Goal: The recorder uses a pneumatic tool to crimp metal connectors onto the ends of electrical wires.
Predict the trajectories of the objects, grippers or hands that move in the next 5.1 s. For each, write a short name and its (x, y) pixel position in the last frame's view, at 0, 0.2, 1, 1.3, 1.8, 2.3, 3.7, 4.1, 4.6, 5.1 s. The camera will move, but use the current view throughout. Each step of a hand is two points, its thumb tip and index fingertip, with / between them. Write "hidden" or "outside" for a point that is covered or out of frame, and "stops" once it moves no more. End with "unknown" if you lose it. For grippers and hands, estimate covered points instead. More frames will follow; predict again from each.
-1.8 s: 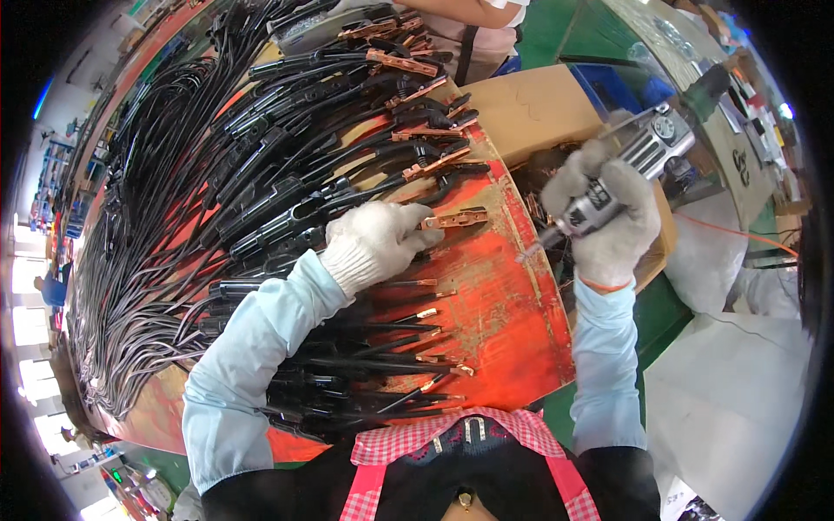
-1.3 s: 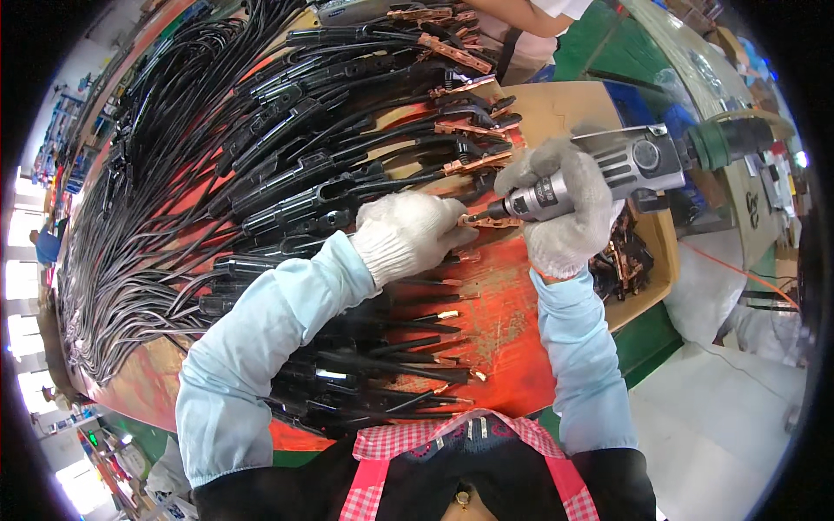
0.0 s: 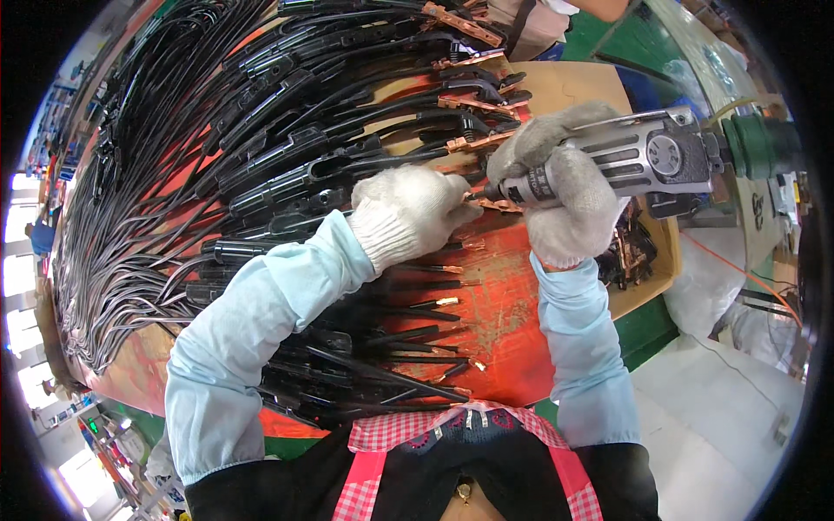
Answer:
silver pneumatic screwdriver: (632, 159) (636, 166) (660, 222) (627, 252) (625, 260) stops
black cable with copper clamp: (495, 203) (497, 205) (477, 154) (472, 177) (462, 242) (490, 118) stops
copper clamp with black lever: hidden hidden hidden hidden hidden hidden hidden (600, 223) (495, 222) (488, 236)
black cable with handle sleeve: hidden hidden (414, 217) (414, 217) (414, 217) (414, 217) (416, 217) (418, 208) (436, 216) (437, 232)
left hand: (474, 214)/(443, 208) (473, 215)/(442, 208) (436, 138)/(452, 113) (418, 172)/(433, 146) (421, 277)/(413, 250) (401, 171)/(405, 148) (444, 229)/(438, 214) (445, 213)/(444, 207) (459, 223)/(458, 226) (461, 240)/(455, 243)
right hand: (615, 180)/(552, 138) (605, 176)/(550, 136) (641, 222)/(644, 224) (620, 265)/(639, 255) (466, 243)/(481, 220) (589, 164)/(602, 135) (563, 243)/(582, 222) (593, 223)/(588, 218) (492, 242)/(499, 214) (489, 248)/(493, 226)

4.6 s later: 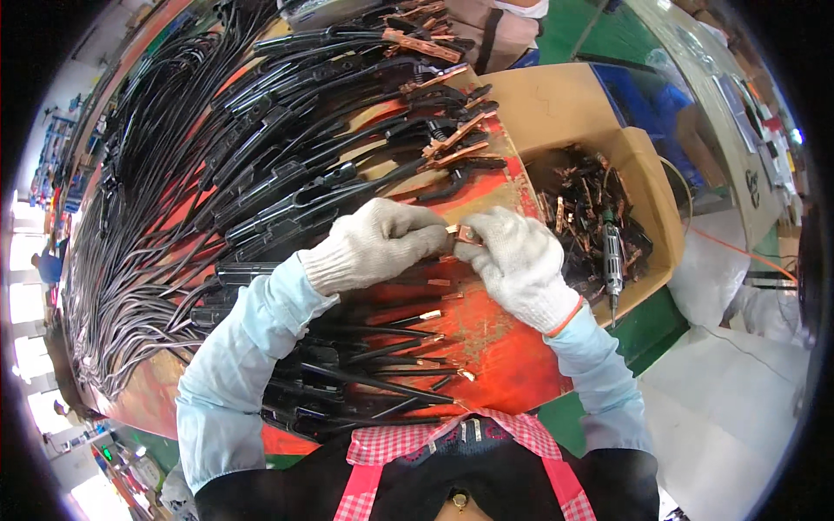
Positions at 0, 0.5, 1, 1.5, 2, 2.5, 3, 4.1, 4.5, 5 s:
silver pneumatic screwdriver: (611, 257) (611, 257) (611, 257) (611, 257) (611, 257) (611, 257) (607, 240) (628, 188) (623, 198) (624, 208)
copper clamp with black lever: (469, 234) (465, 248) (461, 244) (457, 239) (451, 239) (450, 244) (481, 236) stops
left hand: (434, 239)/(436, 242) (438, 255)/(435, 259) (438, 252)/(432, 264) (436, 244)/(429, 249) (415, 251)/(408, 247) (422, 260)/(413, 257) (447, 258)/(440, 223) (456, 247)/(429, 239) stops
right hand: (470, 254)/(471, 226) (468, 260)/(468, 238) (465, 257)/(458, 235) (449, 252)/(445, 225) (451, 252)/(441, 222) (450, 264)/(441, 236) (598, 253)/(622, 230) (550, 174)/(550, 152) (509, 192)/(553, 146) (566, 209)/(553, 153)

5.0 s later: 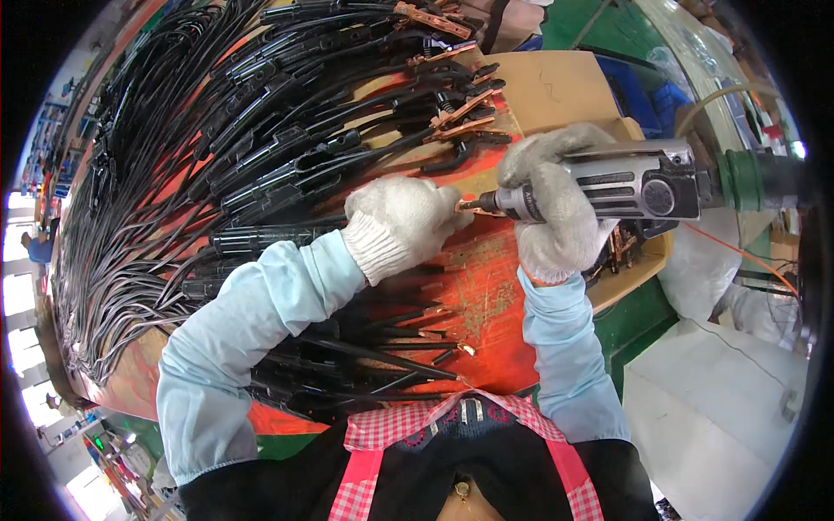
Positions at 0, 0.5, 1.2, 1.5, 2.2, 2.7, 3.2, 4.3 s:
silver pneumatic screwdriver: (632, 185) (655, 202) (613, 228) (610, 231) (614, 237) stops
copper clamp with black lever: (485, 208) (485, 209) (465, 132) stops
black cable with handle sleeve: (427, 215) (423, 212) (397, 127) (399, 139) stops
copper clamp with black lever: hidden hidden hidden hidden hidden (558, 203) (602, 199) (473, 230)
black cable with handle sleeve: hidden hidden (409, 234) (409, 234) (406, 202) (406, 208) (419, 217) (426, 228)
left hand: (463, 221)/(435, 212) (459, 218)/(441, 205) (411, 146)/(413, 100) (402, 144)/(406, 94) (390, 226)/(393, 215) (412, 214)/(409, 201) (444, 225)/(437, 211) (447, 238)/(447, 236)
right hand: (576, 182)/(564, 129) (547, 172)/(549, 126) (600, 241)/(619, 229) (594, 236)/(608, 225) (540, 208)/(560, 193) (553, 219)/(556, 222) (579, 218)/(577, 182) (476, 241)/(474, 219)

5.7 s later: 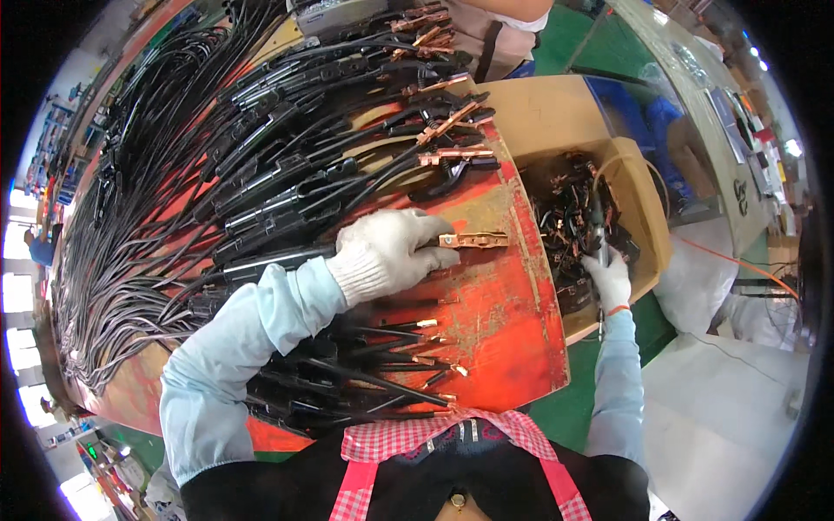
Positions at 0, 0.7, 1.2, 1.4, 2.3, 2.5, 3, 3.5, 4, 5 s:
silver pneumatic screwdriver: (601, 245) (605, 181) (595, 196) (600, 197) (629, 176) (631, 214) (606, 267) stops
copper clamp with black lever: (473, 240) (467, 236) (464, 236) (468, 235) (462, 221) (453, 192) (450, 181) stops
black cable with handle sleeve: (414, 245) (410, 242) (408, 243) (411, 242) (402, 220) (393, 192) stops
copper clamp with black lever: hidden hidden hidden hidden hidden hidden hidden (596, 228) (479, 253) (459, 259)
black cable with handle sleeve: hidden hidden hidden hidden hidden (406, 269) (406, 269) (415, 256) stops
left hand: (446, 258)/(439, 231) (443, 248)/(419, 243) (444, 246)/(416, 246) (446, 244)/(418, 245) (413, 219)/(430, 197) (387, 173)/(424, 129) (389, 216)/(414, 168) (425, 270)/(425, 249) (438, 267)/(432, 265) (436, 267)/(433, 275)
right hand: (590, 259)/(605, 248) (549, 188)/(524, 169) (576, 210)/(519, 171) (573, 204)/(526, 157) (594, 166)/(571, 168) (609, 219)/(615, 217) (562, 263)/(568, 240) (614, 218)/(613, 209) (473, 270)/(480, 246) (460, 267)/(462, 249)

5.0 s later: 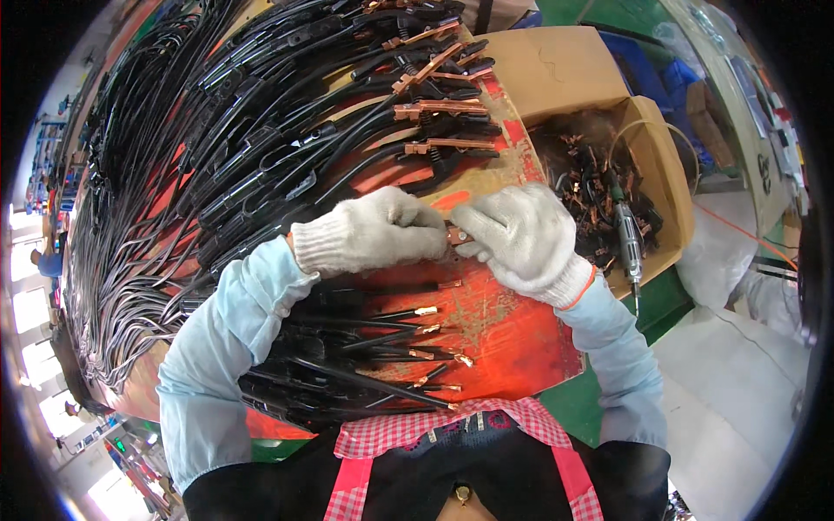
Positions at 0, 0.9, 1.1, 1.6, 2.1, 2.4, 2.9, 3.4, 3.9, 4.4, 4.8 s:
silver pneumatic screwdriver: (628, 237) (628, 237) (628, 237) (637, 203) (643, 167) (636, 173) (616, 200) (593, 227) (646, 156) (626, 213) (627, 238)
copper clamp with black lever: (465, 236) (452, 232) (471, 232) (476, 226) (483, 228) (484, 230) (479, 231) (476, 232) (483, 231) (431, 98) (420, 99)
black cable with handle sleeve: (414, 236) (406, 234) (407, 235) (408, 232) (414, 235) (416, 236) (417, 237) (418, 238) (413, 230) (373, 129) (364, 148)
left hand: (438, 246)/(436, 254) (413, 253)/(408, 240) (426, 262)/(418, 228) (450, 243)/(433, 215) (451, 246)/(435, 225) (451, 246)/(435, 227) (455, 244)/(431, 226) (453, 245)/(432, 228) (449, 240)/(437, 218) (393, 134)/(389, 93) (372, 214)/(397, 189)
right hand: (467, 244)/(469, 225) (448, 252)/(441, 217) (526, 216)/(545, 162) (637, 185)/(629, 179) (637, 181)/(558, 120) (638, 185)/(558, 119) (630, 185)/(552, 122) (611, 188)/(540, 130) (603, 145)/(546, 112) (619, 232)/(635, 218) (560, 208)/(575, 195)

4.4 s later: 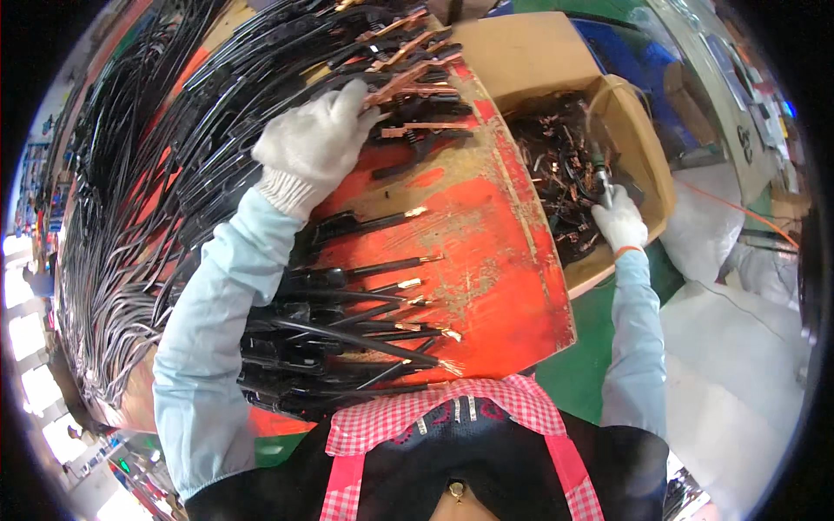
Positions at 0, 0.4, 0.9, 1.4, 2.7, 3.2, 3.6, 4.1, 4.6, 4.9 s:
silver pneumatic screwdriver: (603, 185) (607, 209) (607, 209) (607, 209) (607, 209) (607, 209) (604, 197) (649, 131) (575, 125) (567, 155)
black cable with handle sleeve: (345, 117) (336, 133) stops
copper clamp with black lever: hidden hidden (547, 151) (501, 160) (423, 219) (421, 221) (447, 200) (445, 209) (441, 214) (436, 209)
black cable with handle sleeve: (378, 223) (378, 223) (379, 198) (369, 186) (373, 222) (376, 225) (384, 219) stops
left hand: (365, 121)/(359, 84) (348, 197)/(371, 169) (375, 213)/(382, 196) (379, 187)/(389, 185) (384, 234)/(381, 225) (387, 242)/(378, 226) (423, 236)/(412, 194) (410, 230)/(409, 206) (411, 233)/(408, 212) (412, 229)/(391, 223)
right hand: (599, 206)/(615, 192) (538, 187)/(552, 173) (554, 161)/(552, 150) (512, 158)/(508, 146) (420, 232)/(427, 207) (416, 241)/(408, 207) (593, 217)/(615, 189) (588, 144)/(593, 109) (496, 158)/(468, 134) (492, 189)/(464, 168)

